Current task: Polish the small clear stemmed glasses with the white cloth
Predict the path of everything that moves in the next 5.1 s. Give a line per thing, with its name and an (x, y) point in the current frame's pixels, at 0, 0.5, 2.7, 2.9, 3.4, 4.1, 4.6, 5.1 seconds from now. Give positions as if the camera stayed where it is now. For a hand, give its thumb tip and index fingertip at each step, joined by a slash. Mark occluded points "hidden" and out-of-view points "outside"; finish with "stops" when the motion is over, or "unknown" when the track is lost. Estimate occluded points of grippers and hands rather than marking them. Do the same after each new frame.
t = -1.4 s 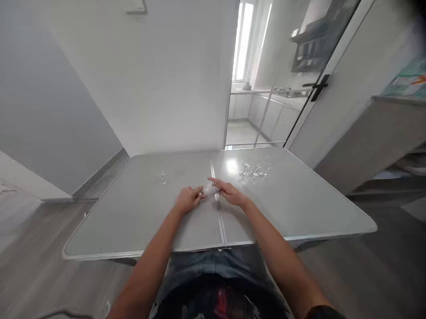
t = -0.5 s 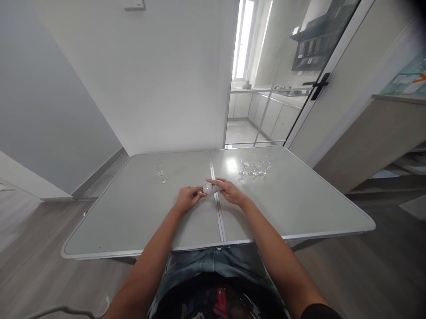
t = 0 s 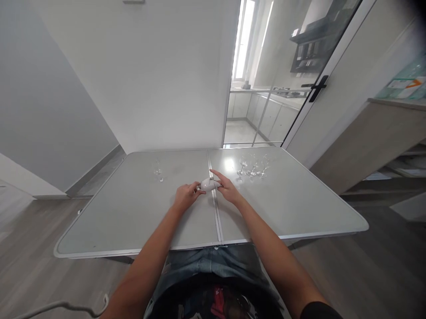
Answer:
white cloth: (210, 184) (210, 183) (211, 179) (209, 185) (206, 191) (223, 178) (210, 193) (211, 180)
small clear stemmed glass: (206, 185) (206, 185) (204, 178) (203, 179) (204, 191) (212, 187) (209, 196) (204, 181)
left hand: (204, 190)/(200, 186) (205, 192)/(201, 182) (203, 184)/(202, 190) (204, 185)/(201, 191) (203, 196)/(200, 197) (206, 193)/(203, 192) (207, 200)/(202, 201) (202, 187)/(199, 191)
right hand: (218, 189)/(211, 170) (218, 187)/(215, 168) (216, 182)/(214, 181) (210, 188)/(205, 187) (210, 191)/(206, 191) (227, 173)/(228, 176) (218, 190)/(215, 192) (215, 182)/(211, 181)

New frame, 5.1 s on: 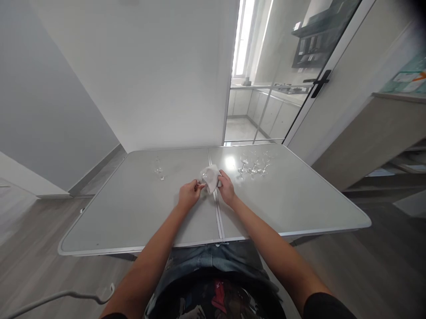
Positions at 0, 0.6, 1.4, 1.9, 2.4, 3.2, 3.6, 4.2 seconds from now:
white cloth: (212, 178) (216, 183) (217, 175) (206, 183) (214, 181) (203, 178) (205, 179) (206, 188)
small clear stemmed glass: (205, 179) (209, 186) (205, 180) (207, 189) (214, 191) (200, 174) (200, 174) (197, 177)
left hand: (203, 185)/(199, 189) (206, 191)/(201, 193) (202, 185)/(199, 189) (205, 193)/(202, 194) (210, 196)/(205, 198) (204, 191)/(208, 185) (206, 193)/(212, 183) (199, 179)/(198, 172)
right hand: (215, 180)/(212, 179) (218, 175)/(215, 177) (226, 173)/(224, 178) (212, 188)/(207, 187) (218, 176)/(220, 179) (203, 187)/(200, 189) (209, 185)/(206, 180) (206, 188)/(208, 183)

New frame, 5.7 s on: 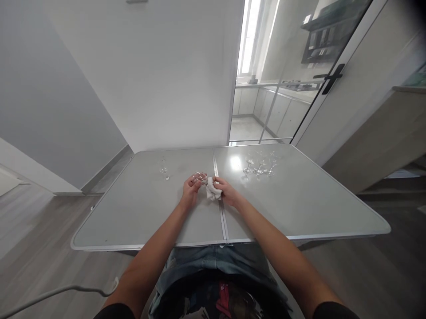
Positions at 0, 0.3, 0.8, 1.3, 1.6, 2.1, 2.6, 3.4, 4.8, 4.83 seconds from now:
white cloth: (213, 190) (209, 187) (210, 187) (211, 184) (210, 181) (213, 180) (213, 181) (212, 181) (213, 184) (212, 186)
left hand: (200, 181)/(202, 175) (200, 180)/(200, 174) (200, 180)/(200, 174) (197, 179)/(198, 173) (196, 178)/(196, 172) (196, 178)/(190, 171) (206, 183)/(200, 177) stops
right hand: (211, 186)/(212, 185) (209, 189)/(211, 186) (209, 189)/(211, 186) (214, 178)/(213, 182) (214, 178)/(213, 178) (218, 176)/(217, 173) (214, 179)/(212, 175) (213, 181)/(212, 179) (214, 185)/(211, 180) (214, 185)/(210, 180)

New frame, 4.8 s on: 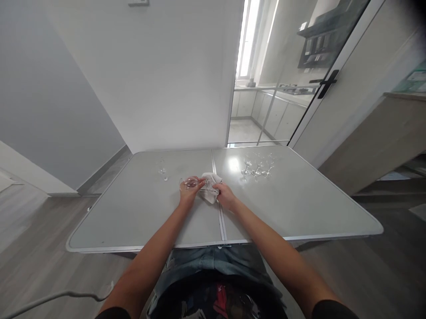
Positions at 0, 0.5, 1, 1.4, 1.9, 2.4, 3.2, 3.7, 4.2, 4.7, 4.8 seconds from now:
white cloth: (210, 187) (213, 179) (208, 188) (207, 181) (209, 190) (214, 199) (245, 187) (255, 188) stops
small clear stemmed glass: (192, 183) (194, 183) (191, 184) (196, 185) (193, 178) (189, 179) (245, 167) (248, 174) (244, 174) stops
left hand: (204, 182)/(199, 181) (207, 186)/(202, 183) (204, 183)/(199, 181) (207, 186)/(204, 185) (204, 182)/(198, 181) (200, 178)/(196, 179) (197, 180)/(195, 177) (153, 177)/(143, 176) (168, 175)/(149, 172) (169, 176)/(157, 172) (168, 175)/(158, 171)
right hand: (212, 186)/(209, 181) (216, 185)/(210, 181) (211, 187)/(210, 186) (211, 189)/(204, 178) (214, 187)/(213, 186) (215, 184)/(215, 193) (239, 174)/(239, 174) (252, 177)/(253, 178) unknown

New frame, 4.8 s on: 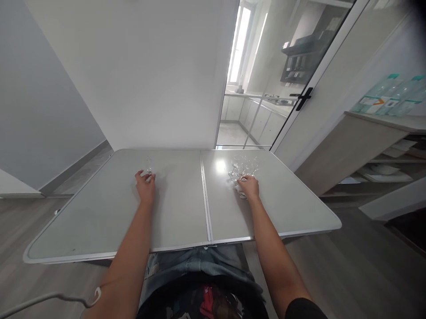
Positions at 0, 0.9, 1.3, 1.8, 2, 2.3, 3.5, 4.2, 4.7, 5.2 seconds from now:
white cloth: (240, 189) (219, 181) (207, 175) (197, 178) (198, 183) (198, 185) (196, 185) (199, 185) stops
small clear stemmed glass: (148, 172) (188, 179) (192, 181) (190, 181) (193, 184) (195, 186) (193, 186) (197, 187) stops
left hand: (154, 175)/(144, 171) (184, 185)/(184, 175) (186, 187)/(187, 177) (186, 188)/(187, 177) (188, 191)/(190, 181) (190, 191)/(192, 182) (190, 191)/(191, 183) (192, 192)/(192, 192) (194, 191)/(193, 189) (193, 190)/(191, 188)
right hand: (240, 181)/(241, 180) (224, 169)/(218, 176) (210, 172)/(208, 175) (200, 186)/(200, 175) (201, 191)/(198, 176) (201, 192)/(196, 175) (206, 191)/(199, 177) (207, 191)/(199, 179) (207, 187)/(202, 173) (207, 186)/(201, 174)

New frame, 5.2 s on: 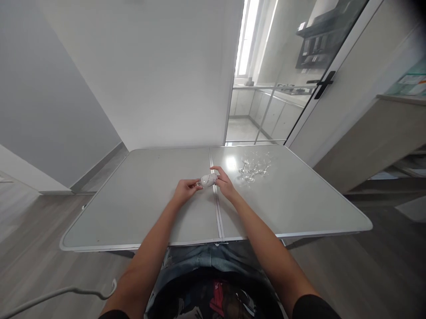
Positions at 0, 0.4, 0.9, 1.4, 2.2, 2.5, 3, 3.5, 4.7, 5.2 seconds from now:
white cloth: (209, 180) (212, 180) (209, 182) (211, 181) (214, 172) (217, 173) (205, 180) hidden (209, 173) (214, 182)
small clear stemmed glass: (206, 181) (209, 182) (206, 183) (208, 182) (199, 172) (197, 170) (202, 172) (207, 176) hidden (213, 189)
left hand: (202, 187)/(201, 185) (205, 187)/(204, 189) (202, 187)/(203, 182) (202, 186)/(203, 180) (196, 178)/(193, 173) (194, 176)/(193, 171) (202, 182)/(203, 176) (205, 183)/(205, 178) (203, 188)/(203, 189) (205, 194)/(207, 192)
right hand: (217, 183)/(211, 171) (218, 182)/(213, 171) (216, 184)/(210, 173) (217, 176)/(215, 171) (226, 167)/(224, 170) (226, 167)/(224, 174) (202, 182)/(206, 183) unknown

